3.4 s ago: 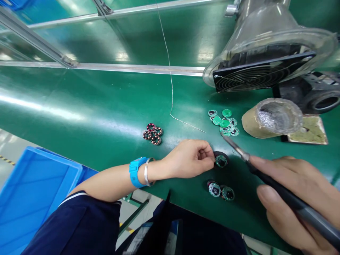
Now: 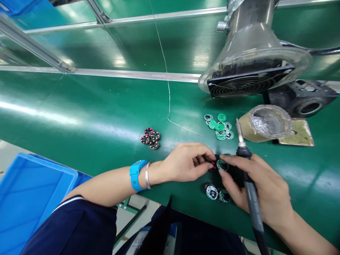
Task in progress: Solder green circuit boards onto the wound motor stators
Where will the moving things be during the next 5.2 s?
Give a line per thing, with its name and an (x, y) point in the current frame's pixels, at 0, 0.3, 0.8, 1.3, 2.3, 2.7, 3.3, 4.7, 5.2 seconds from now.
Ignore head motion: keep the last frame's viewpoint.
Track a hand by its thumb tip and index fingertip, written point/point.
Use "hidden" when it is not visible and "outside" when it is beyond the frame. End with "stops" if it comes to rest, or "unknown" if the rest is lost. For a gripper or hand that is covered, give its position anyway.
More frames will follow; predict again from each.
soldering iron: (250, 186) (245, 183) (259, 189) (254, 188) hidden hidden (264, 168) hidden (255, 193)
stator with green circuit board: (222, 165) (218, 164) (221, 164) (204, 187) hidden hidden hidden hidden hidden
stator with green circuit board: (211, 192) (211, 192) (211, 192) (211, 192) (206, 203) (194, 198) hidden hidden hidden
stator with green circuit board: (225, 196) (225, 196) (225, 196) (225, 196) (214, 188) (198, 182) hidden hidden hidden
left hand: (210, 165)/(214, 162) (210, 164)/(214, 167) (219, 170)/(218, 169) (205, 193)/(206, 187) (220, 219)/(218, 197) (208, 206)/(197, 190) (167, 64)/(162, 63) (173, 160)/(180, 143) (195, 163)/(190, 148)
right hand: (224, 171)/(225, 159) (221, 170)/(220, 158) (228, 168)/(228, 159) (235, 170)/(230, 159) unknown

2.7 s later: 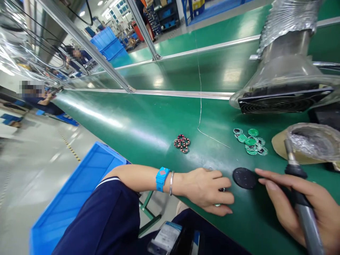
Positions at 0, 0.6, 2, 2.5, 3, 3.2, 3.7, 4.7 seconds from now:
soldering iron: hidden (302, 185) hidden (291, 212) (294, 210) stops
copper-wound stator: hidden hidden hidden (213, 157) (247, 181) (247, 180) (249, 177) (249, 177)
left hand: (232, 215)/(221, 197) (201, 85)/(197, 84) (200, 163)/(208, 149) (221, 169)/(217, 156) (257, 192)/(250, 177) (259, 192)/(250, 175) (241, 176)/(239, 177) (248, 186)/(249, 188)

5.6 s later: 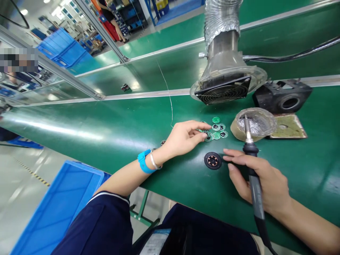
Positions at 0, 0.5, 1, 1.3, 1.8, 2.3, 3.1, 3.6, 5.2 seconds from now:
soldering iron: (254, 181) (243, 174) (251, 167) (234, 168) (229, 171) (232, 169) (235, 176) hidden (253, 172)
round green circuit board: (208, 132) (216, 152) (221, 155) (212, 161) (210, 162) (211, 160) stops
left hand: (206, 136)/(211, 130) (217, 156)/(214, 145) (204, 163)/(211, 151) (211, 165)/(210, 158) (205, 160)/(207, 161) (207, 160)/(206, 160) (202, 157)/(204, 159) stops
right hand: (230, 165)/(231, 159) (217, 160)/(220, 153) (223, 162)/(229, 150) (217, 166)/(214, 156) (220, 165)/(206, 156) (217, 165)/(209, 153) (225, 168)/(209, 157) unknown

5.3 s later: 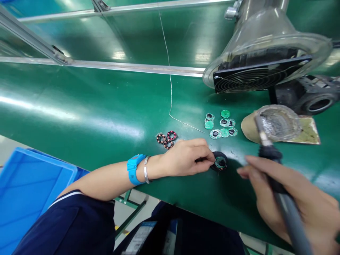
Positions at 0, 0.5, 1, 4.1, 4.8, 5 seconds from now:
soldering iron: (282, 191) (244, 185) (248, 182) (316, 191) (251, 182) (253, 184)
left hand: (210, 161)/(212, 163) (210, 163)/(210, 166) (216, 169)/(216, 168) (218, 176)/(215, 158) (216, 167)/(216, 167) (216, 167)/(216, 167)
right hand: (250, 175)/(246, 160) (227, 168)/(219, 156) (228, 165)/(224, 156) (262, 165)/(265, 158) (224, 164)/(227, 157) (227, 168)/(228, 160)

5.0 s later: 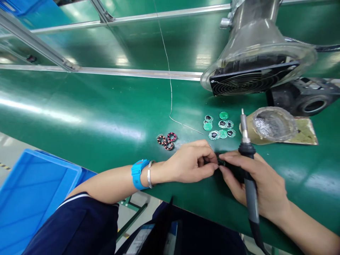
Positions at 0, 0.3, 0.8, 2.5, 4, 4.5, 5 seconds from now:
soldering iron: (250, 183) (248, 191) (264, 189) (280, 191) (249, 182) (249, 183) (252, 184)
copper-wound stator: (219, 163) (219, 163) (219, 163) (219, 163) (218, 165) (219, 172) (212, 186)
round green circuit board: (220, 162) (220, 162) (218, 162) (218, 162) (218, 165) (220, 171) (213, 187)
red-wound stator: (172, 137) (172, 137) (172, 137) (172, 137) (172, 137) (172, 137) (187, 146)
left hand: (215, 167)/(214, 167) (211, 165)/(211, 166) (207, 163)/(208, 165) (209, 163)/(209, 165) (211, 164)/(217, 165) (218, 178)/(212, 177) (192, 166)/(192, 153)
right hand: (225, 168)/(226, 160) (227, 172)/(221, 166) (241, 173)/(234, 157) (268, 187)/(258, 175) (222, 170)/(223, 159) (228, 170)/(224, 156) unknown

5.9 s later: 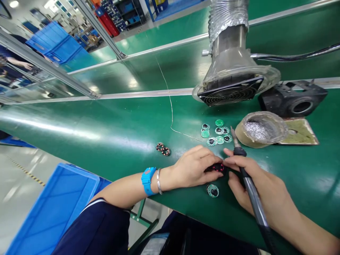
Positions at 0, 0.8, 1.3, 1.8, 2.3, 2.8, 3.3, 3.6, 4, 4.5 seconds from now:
soldering iron: (251, 188) (249, 185) (249, 186) (244, 186) (255, 189) (260, 181) (244, 180) (245, 181) (242, 183) (242, 184)
round green circuit board: (212, 142) (212, 142) (212, 142) (212, 142) (218, 156) (228, 161) (219, 167) stops
left hand: (221, 174)/(220, 162) (203, 159)/(211, 164) (204, 163)/(214, 166) (206, 144)/(211, 143) (219, 163)/(223, 145) (210, 170)/(221, 150) (209, 166)/(214, 161) (213, 170)/(216, 164) (214, 170)/(214, 164) (212, 171)/(215, 171)
right hand: (235, 172)/(227, 160) (232, 170)/(226, 159) (230, 172)/(225, 160) (224, 172)/(220, 162) (227, 170)/(225, 164) (230, 168)/(231, 155) (221, 173)/(219, 159) (223, 173)/(220, 162) (224, 172)/(217, 163) (226, 171)/(216, 163)

